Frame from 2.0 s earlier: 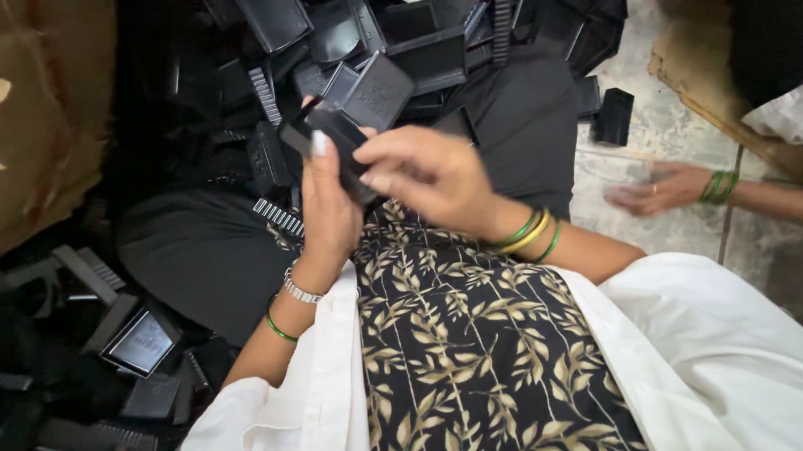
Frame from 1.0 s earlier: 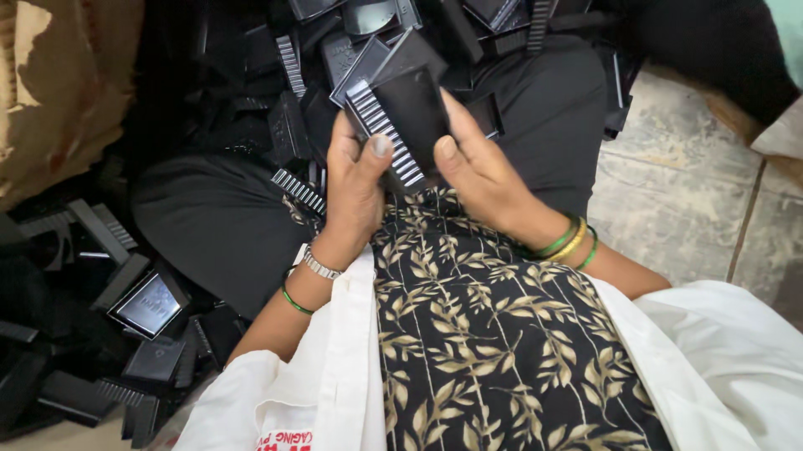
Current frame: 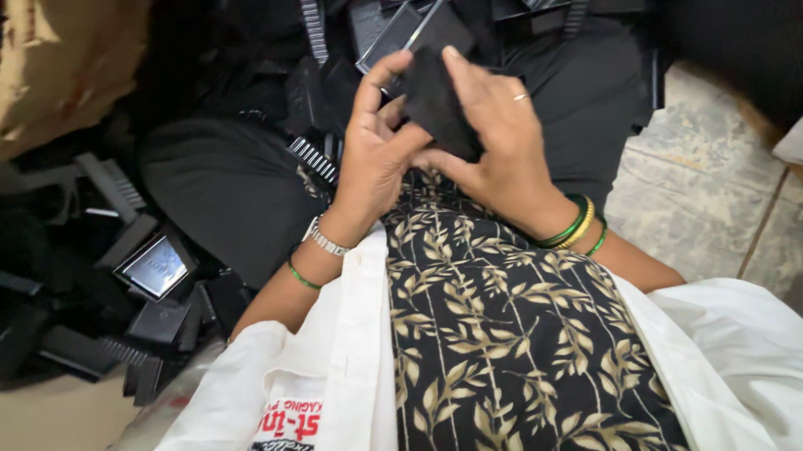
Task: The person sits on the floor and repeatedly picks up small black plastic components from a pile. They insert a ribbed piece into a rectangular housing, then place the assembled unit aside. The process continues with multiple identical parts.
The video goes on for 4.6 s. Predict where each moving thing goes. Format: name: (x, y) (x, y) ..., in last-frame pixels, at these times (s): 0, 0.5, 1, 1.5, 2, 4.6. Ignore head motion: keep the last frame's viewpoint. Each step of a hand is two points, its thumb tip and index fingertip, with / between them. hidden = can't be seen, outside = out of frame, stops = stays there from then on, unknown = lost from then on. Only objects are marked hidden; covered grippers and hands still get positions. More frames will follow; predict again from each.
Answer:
black plastic housing: (433, 106) (436, 108) (420, 114) (412, 129) hidden hidden
black ribbed plastic lid: (447, 100) (455, 101) (438, 113) (433, 117) hidden hidden
black plastic housing: hidden hidden hidden hidden (486, 3) (389, 91)
left hand: (431, 120)/(408, 59) (433, 115)/(411, 56) (424, 134)/(406, 72) (397, 130)/(392, 72) unknown
right hand: (423, 160)/(456, 55) (459, 113)/(450, 82) (445, 139)/(437, 74) (419, 160)/(428, 99) (491, 25)/(500, 21) (523, 51)/outside

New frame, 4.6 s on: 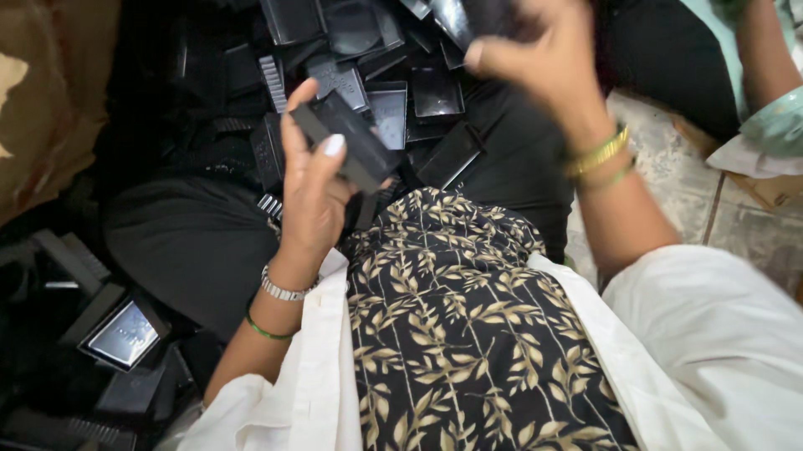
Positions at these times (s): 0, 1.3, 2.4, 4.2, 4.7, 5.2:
black plastic housing: hidden hidden hidden (386, 43) (286, 149) (346, 147)
black ribbed plastic lid: hidden hidden hidden hidden (382, 48) (370, 122)
left hand: (330, 143)/(310, 84) (146, 101)/(119, 56) (330, 139)/(306, 96) unknown

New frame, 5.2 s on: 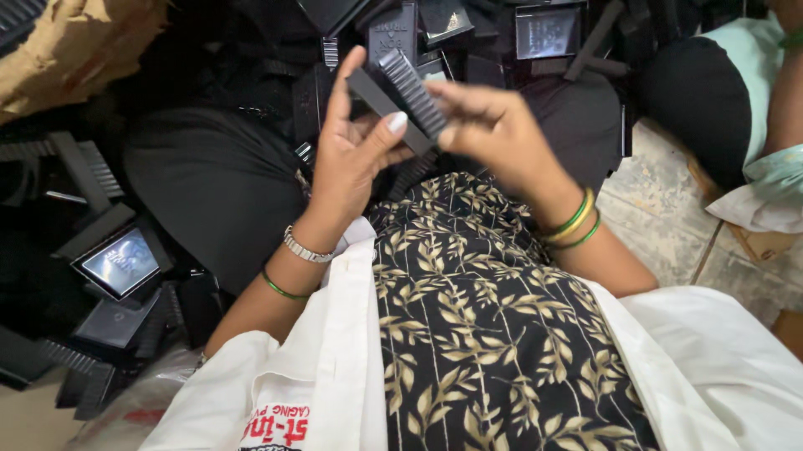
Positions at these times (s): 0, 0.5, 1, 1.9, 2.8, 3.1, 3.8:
black plastic housing: (386, 113) (383, 137) hidden hidden hidden hidden hidden
black ribbed plastic lid: (415, 93) (409, 116) hidden hidden hidden hidden hidden
black plastic housing: hidden hidden (352, 3) (365, 86) (191, 66) hidden hidden
black ribbed plastic lid: hidden hidden hidden (465, 0) (215, 50) hidden hidden
black plastic housing: hidden hidden hidden (402, 31) (402, 31) (389, 28) (577, 67)
left hand: (393, 122)/(353, 55) (354, 117)/(342, 57) (186, 32)/outside (359, 85)/(316, 34) (225, 85)/(172, 21) outside (395, 26)/(357, 1)
right hand: (456, 131)/(437, 83) (410, 174)/(401, 108) (381, 6)/outside (461, 42)/outside (405, 141)/(409, 90) (389, 44)/outside (546, 108)/(591, 65)

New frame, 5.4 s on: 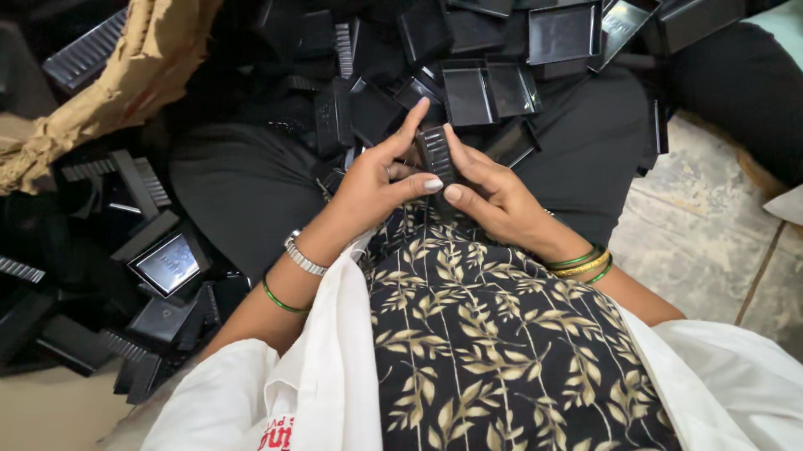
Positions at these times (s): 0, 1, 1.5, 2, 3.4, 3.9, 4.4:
black plastic housing: hidden (413, 15) (374, 121) (383, 124) (147, 146) hidden hidden
black ribbed plastic lid: hidden hidden (471, 92) (466, 88) (156, 123) hidden hidden
black plastic housing: hidden hidden hidden hidden hidden (335, 24) (341, 102)
left hand: (439, 188)/(427, 103) (323, 89)/(318, 73) (360, 104)/(344, 70) (374, 120)/(356, 83) (151, 137)/(93, 105) (317, 78)/(286, 43) (310, 87)/(304, 51)
right hand: (449, 191)/(442, 131) (438, 22)/(451, 8) (423, 153)/(430, 135) (451, 127)/(471, 110) (363, 113)/(359, 69) (367, 72)/(359, 65) (437, 31)/outside

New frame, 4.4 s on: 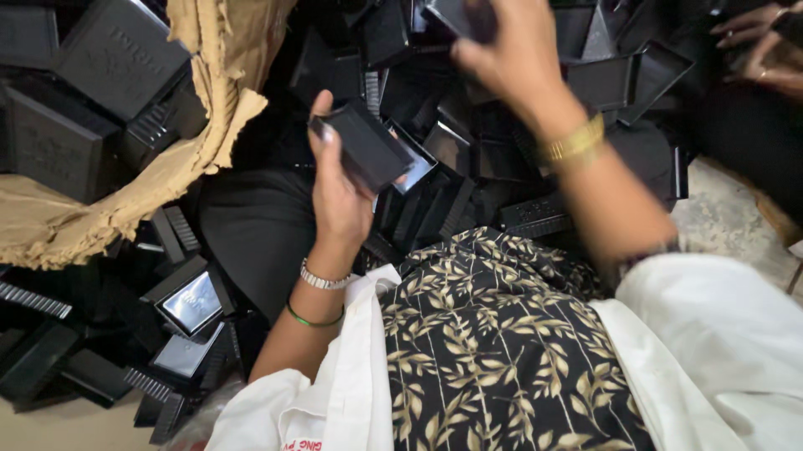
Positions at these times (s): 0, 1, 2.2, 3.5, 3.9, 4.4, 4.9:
black plastic housing: hidden hidden hidden hidden (404, 105) (394, 172) (433, 176)
black ribbed plastic lid: hidden hidden hidden hidden hidden (477, 72) (473, 149)
left hand: (334, 134)/(328, 95) outside (344, 144)/(337, 116) (104, 139)/(73, 97) (333, 155)/(365, 143) (363, 147)/(382, 115) (430, 173)/(409, 119)
right hand: (460, 77)/(472, 43) (355, 61)/(345, 38) unknown

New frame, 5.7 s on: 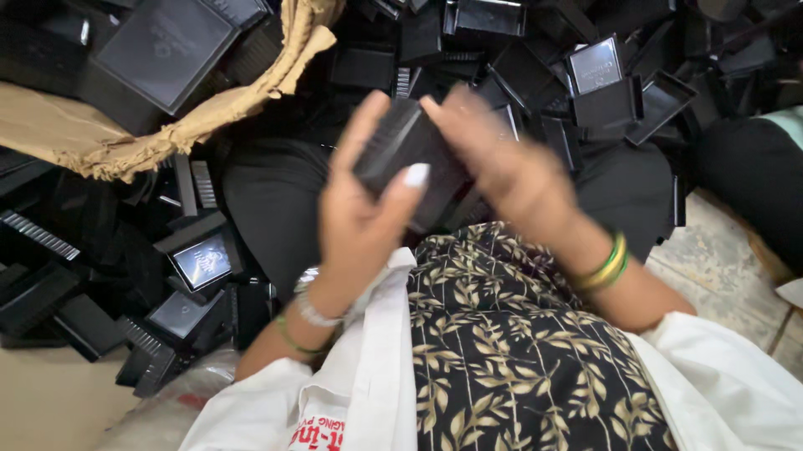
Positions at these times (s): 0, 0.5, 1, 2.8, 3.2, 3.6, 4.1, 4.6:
black plastic housing: hidden hidden (506, 74) (445, 185) hidden hidden hidden hidden
black plastic housing: hidden hidden hidden (478, 88) (474, 85) (419, 153) (421, 153) (455, 180)
black ribbed plastic lid: hidden hidden hidden hidden hidden hidden (511, 121) (478, 168)
left hand: (416, 177)/(373, 100) (251, 67)/(228, 36) (429, 155)/(428, 132) (429, 191)/(419, 128) (199, 83)/(126, 21) (411, 136)/(422, 117) (401, 144)/(395, 110) (455, 189)/(436, 131)

